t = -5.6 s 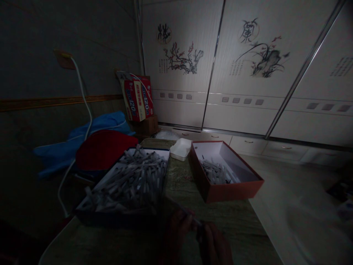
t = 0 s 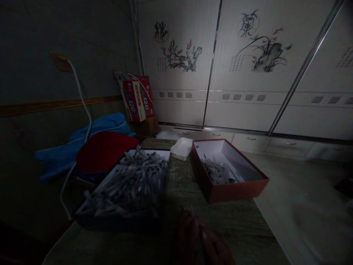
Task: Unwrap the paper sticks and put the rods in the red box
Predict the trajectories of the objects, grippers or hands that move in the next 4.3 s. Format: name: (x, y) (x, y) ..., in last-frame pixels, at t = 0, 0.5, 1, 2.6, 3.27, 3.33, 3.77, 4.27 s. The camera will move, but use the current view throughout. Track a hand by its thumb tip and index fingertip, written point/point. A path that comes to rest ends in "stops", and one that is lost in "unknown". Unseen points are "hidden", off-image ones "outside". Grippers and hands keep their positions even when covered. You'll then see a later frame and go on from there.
grey paper stick tube: (197, 230) (222, 165) hidden hidden hidden hidden hidden hidden

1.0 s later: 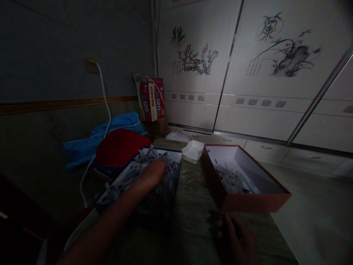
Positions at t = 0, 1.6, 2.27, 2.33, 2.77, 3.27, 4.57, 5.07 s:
left hand: (165, 169)/(168, 166) (204, 220)/(202, 221) (202, 217)/(200, 219) stops
right hand: (224, 218)/(218, 220) (224, 250)/(219, 236) (224, 244)/(218, 236) (224, 239)/(218, 233) (221, 239)/(217, 232) (222, 241)/(218, 235) (222, 239)/(217, 232) (222, 238)/(216, 238)

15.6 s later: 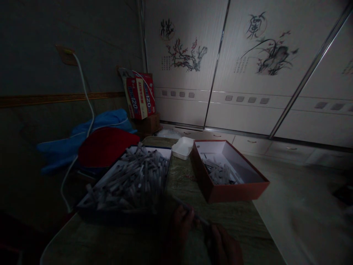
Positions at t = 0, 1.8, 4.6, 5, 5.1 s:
grey paper stick tube: (191, 212) (188, 211) (191, 222) (218, 190) (231, 173)
left hand: (194, 209)/(191, 210) (192, 208)/(191, 209) (195, 220)/(198, 222) (193, 216)/(196, 212) (194, 220)/(198, 225)
right hand: (212, 236)/(206, 230) (217, 223)/(215, 229) (215, 214)/(212, 222) unknown

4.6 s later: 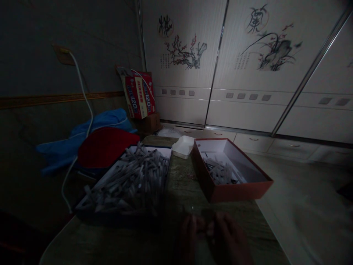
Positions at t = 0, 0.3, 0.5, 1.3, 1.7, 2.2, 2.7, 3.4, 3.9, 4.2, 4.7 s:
grey paper stick tube: (193, 222) (220, 189) (233, 172) hidden hidden hidden hidden hidden hidden hidden hidden
left hand: (197, 221)/(200, 222) (194, 217)/(198, 212) (196, 221)/(200, 225) (148, 183)/(157, 184) (145, 185)/(153, 189) (199, 214)/(199, 214) (189, 202)/(188, 204) stops

